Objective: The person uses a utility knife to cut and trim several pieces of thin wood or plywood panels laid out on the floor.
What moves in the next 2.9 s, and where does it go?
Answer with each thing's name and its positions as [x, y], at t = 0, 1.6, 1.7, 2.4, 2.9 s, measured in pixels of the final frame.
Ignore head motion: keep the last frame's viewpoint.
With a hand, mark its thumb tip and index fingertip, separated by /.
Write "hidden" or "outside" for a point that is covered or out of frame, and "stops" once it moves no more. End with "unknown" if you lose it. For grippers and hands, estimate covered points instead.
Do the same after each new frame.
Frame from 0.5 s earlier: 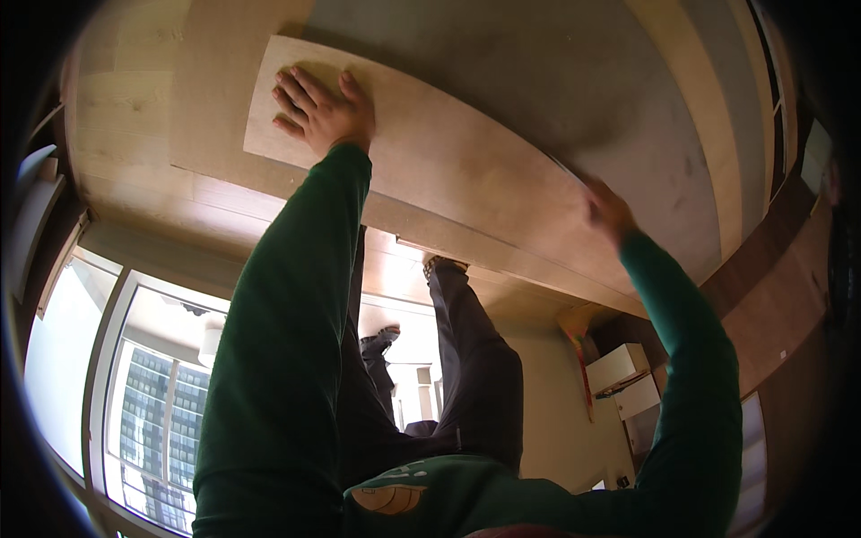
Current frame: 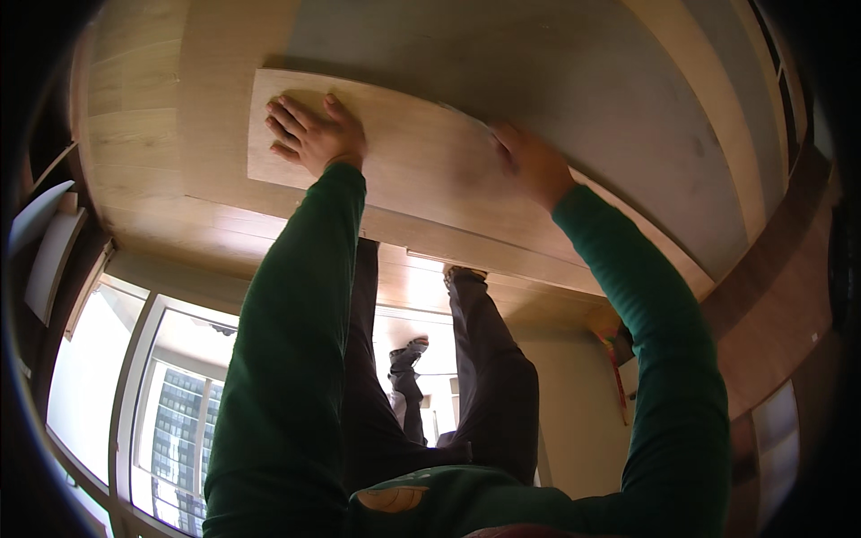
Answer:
pale green utility knife: [490, 132] [456, 138] stops
right hand: [500, 145]/[493, 130] [277, 17]/outside [270, 17]/outside outside [584, 16]/[591, 4]

